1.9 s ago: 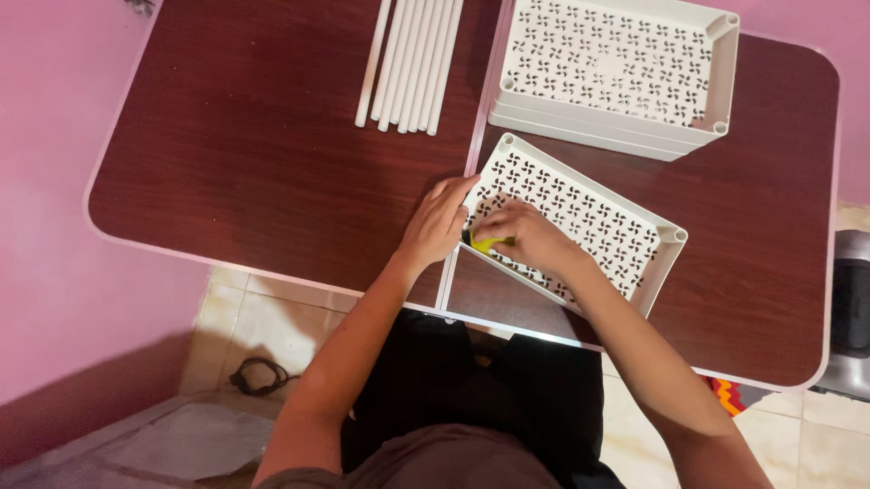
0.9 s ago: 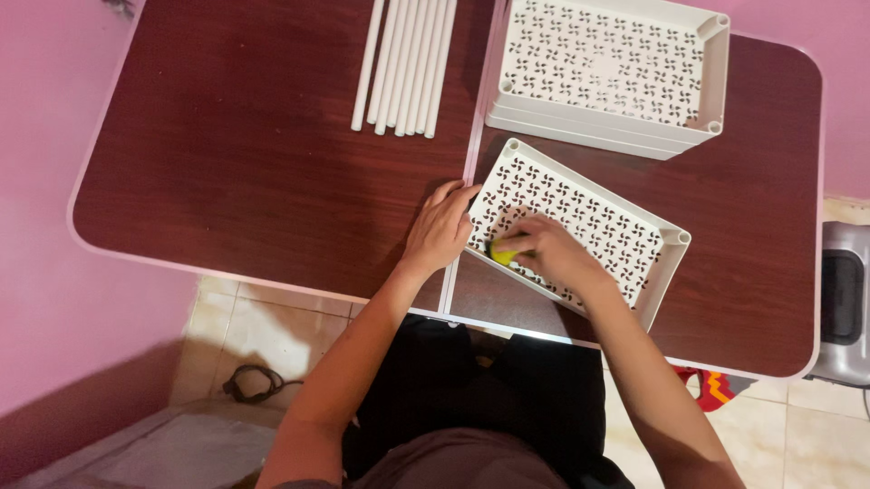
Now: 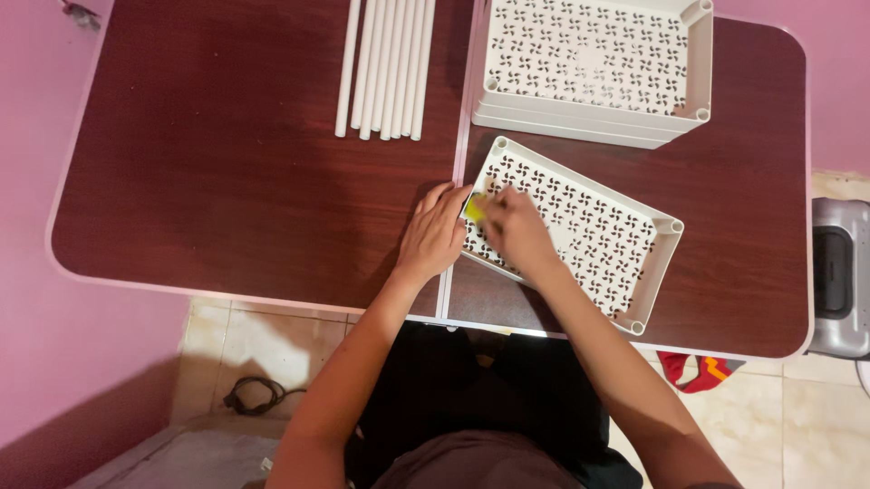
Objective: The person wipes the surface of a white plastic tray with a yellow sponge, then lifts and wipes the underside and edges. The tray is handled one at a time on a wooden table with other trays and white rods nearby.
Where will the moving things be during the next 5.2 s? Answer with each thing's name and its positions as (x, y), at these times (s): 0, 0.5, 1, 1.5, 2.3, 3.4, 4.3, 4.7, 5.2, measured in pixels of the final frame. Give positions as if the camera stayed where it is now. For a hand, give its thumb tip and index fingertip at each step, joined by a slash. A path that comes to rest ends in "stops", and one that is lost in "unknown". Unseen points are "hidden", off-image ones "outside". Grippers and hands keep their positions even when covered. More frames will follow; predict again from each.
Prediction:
white perforated plastic tray: (568, 234) (565, 236) (562, 237) (561, 242) (564, 235) (565, 232) (566, 232) (570, 243) (556, 248)
yellow and black sponge: (474, 208) (488, 169) (501, 167) (497, 169) (487, 190) (495, 177) (485, 248) (496, 232) (486, 258)
left hand: (458, 220)/(466, 183) (455, 224)/(465, 188) (453, 228)/(467, 187) (454, 227)/(467, 189) (454, 225)/(465, 185) (458, 223)/(469, 183) (456, 222)/(469, 184) (466, 224)/(480, 188) (478, 183)/(482, 154)
right hand: (483, 226)/(475, 204) (496, 179)/(493, 158) (513, 180)/(507, 156) (505, 180)/(501, 165) (493, 203)/(489, 182) (505, 190)/(500, 166) (496, 258)/(473, 244) (498, 253)/(488, 227) (497, 276)/(484, 256)

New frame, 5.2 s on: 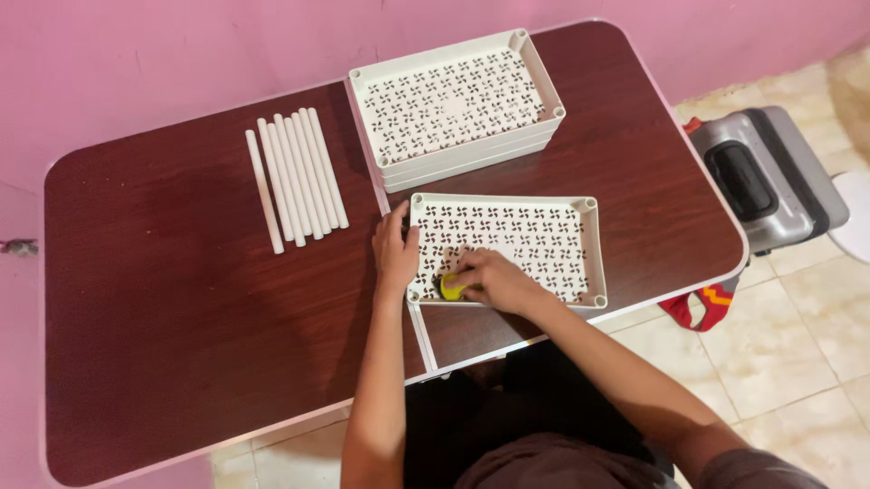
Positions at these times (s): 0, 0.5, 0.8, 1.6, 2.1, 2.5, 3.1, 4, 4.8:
white perforated plastic tray: (506, 251) (506, 249) (506, 246) (508, 240) stops
yellow and black sponge: (450, 287) (445, 244) (447, 208) (444, 206) (459, 281) (489, 281) (444, 282) (494, 275) (462, 225)
left hand: (415, 227)/(407, 201) (415, 226)/(409, 203) (415, 224)/(411, 201) (416, 223)/(411, 202) (415, 219)/(409, 199) (415, 219)/(410, 199) (415, 218)/(410, 199) (414, 216)/(407, 196) (425, 279)/(438, 239)
right hand: (466, 298)/(448, 286) (454, 258)/(445, 239) (456, 219)/(449, 202) (453, 218)/(445, 200) (474, 290)/(453, 284) (502, 289)/(478, 285) (455, 285)/(438, 276) (509, 284)/(484, 277) (472, 235)/(458, 220)

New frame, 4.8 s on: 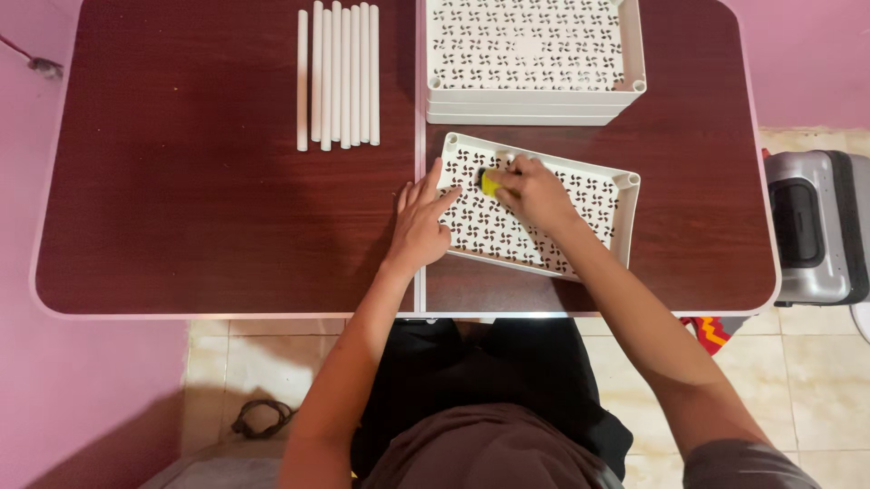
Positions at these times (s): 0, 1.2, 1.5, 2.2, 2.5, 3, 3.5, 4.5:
yellow and black sponge: (489, 182) (489, 187) (476, 211) (465, 165) (497, 160) (460, 159) (496, 163) (484, 239)
left hand: (437, 226)/(461, 190) (435, 227)/(450, 180) (437, 225)/(450, 181) (434, 224)/(439, 170) (433, 225)/(435, 169) (435, 229)/(437, 174) (437, 229)/(439, 174) (438, 221)/(441, 168)
right hand: (496, 195)/(486, 176) (501, 202)/(489, 182) (485, 227)/(473, 212) (472, 180)/(468, 159) (507, 172)/(502, 159) (467, 173)/(465, 153) (498, 176)/(499, 159) (499, 252)/(479, 233)

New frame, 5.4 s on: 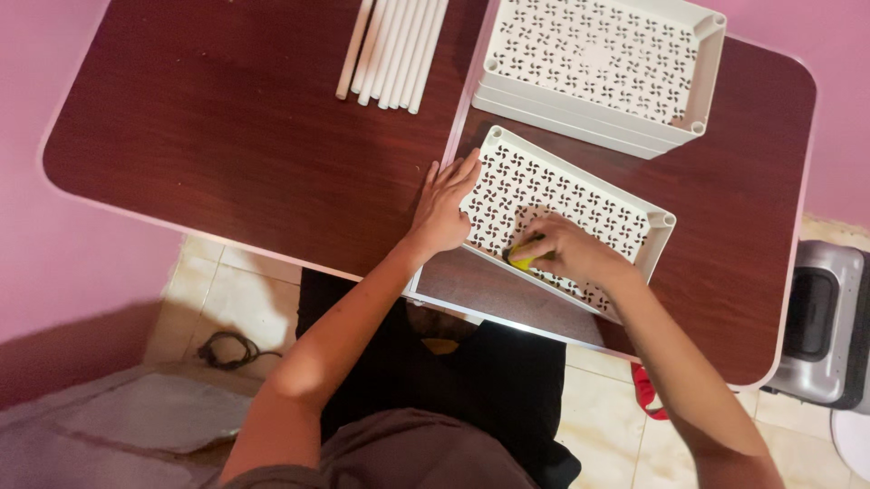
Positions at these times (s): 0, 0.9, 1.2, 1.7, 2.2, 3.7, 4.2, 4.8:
yellow and black sponge: (521, 257) (475, 227) (532, 263) (502, 245) (507, 239) (557, 180) (529, 170) (540, 176)
left hand: (457, 211)/(478, 160) (453, 210)/(474, 158) (457, 210)/(475, 159) (451, 211)/(476, 157) (453, 215)/(474, 159) (493, 154)/(514, 138) (491, 155)/(515, 137) (484, 158)/(516, 139)
right hand: (527, 273)/(506, 261) (481, 236)/(466, 221) (544, 281)/(521, 263) (510, 258)/(494, 240) (511, 255)/(497, 235) (554, 193)/(560, 172) (529, 184)/(539, 166) (543, 190)/(551, 173)

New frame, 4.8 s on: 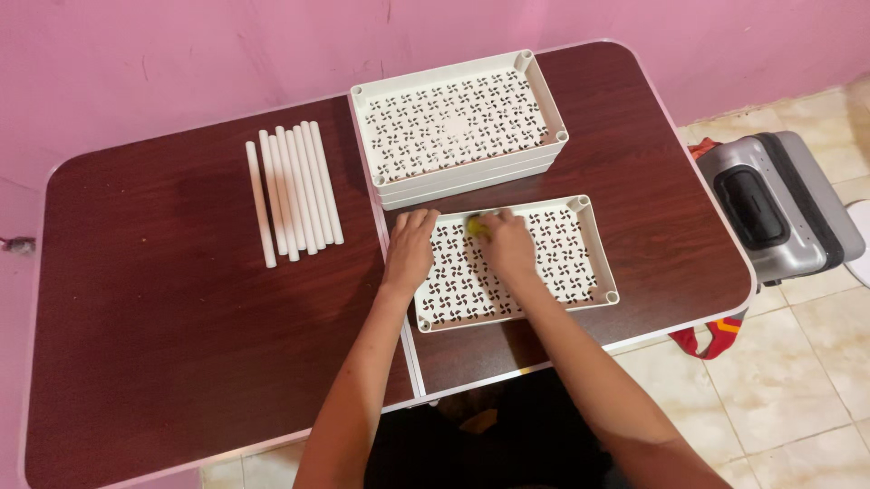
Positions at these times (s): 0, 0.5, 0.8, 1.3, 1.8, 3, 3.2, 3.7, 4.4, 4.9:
yellow and black sponge: (474, 225) (469, 227) (481, 223) (483, 246) (479, 255) (503, 301) (508, 299) (516, 293) (496, 264) (462, 232)
right hand: (484, 234)/(481, 218) (479, 238)/(473, 223) (488, 233)/(483, 216) (494, 258)/(482, 243) (490, 271)/(480, 253) (521, 314)/(498, 304) (522, 307)/(501, 302) (532, 303)/(508, 290) (504, 274)/(498, 259) (473, 247)/(470, 232)

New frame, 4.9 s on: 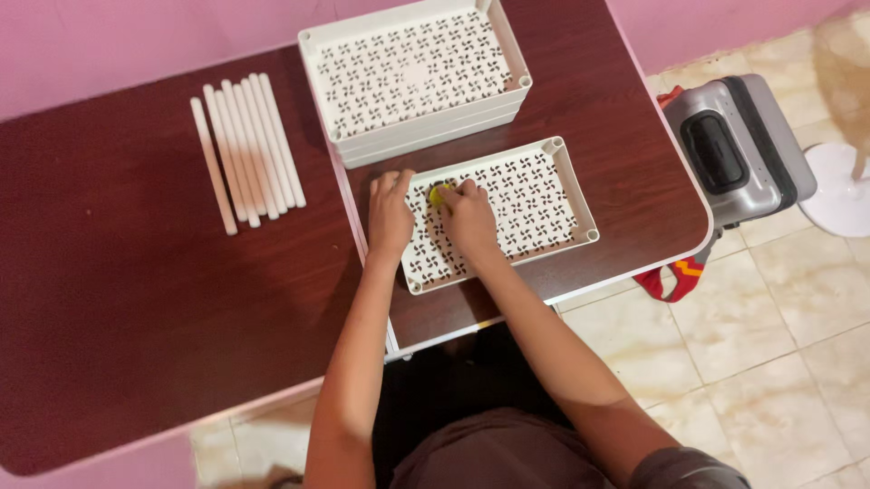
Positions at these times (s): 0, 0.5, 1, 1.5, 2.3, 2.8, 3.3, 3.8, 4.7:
yellow and black sponge: (438, 194) (478, 171) (494, 166) (487, 195) (469, 205) (480, 206) (482, 224) (484, 245) (469, 261)
left hand: (397, 203)/(412, 172) (400, 201)/(412, 171) (399, 200)/(412, 172) (398, 202)/(417, 175) (445, 180)/(459, 163) (445, 179)/(462, 168) (470, 219)/(457, 192) (454, 280)/(436, 272) (454, 277)/(427, 268)
right hand: (449, 208)/(445, 194) (482, 182)/(479, 170) (498, 177)/(498, 159) (499, 205)/(489, 188) (484, 216)/(469, 199) (492, 217)/(478, 199) (488, 234)/(475, 217) (496, 257)/(478, 243) (486, 269)/(465, 264)

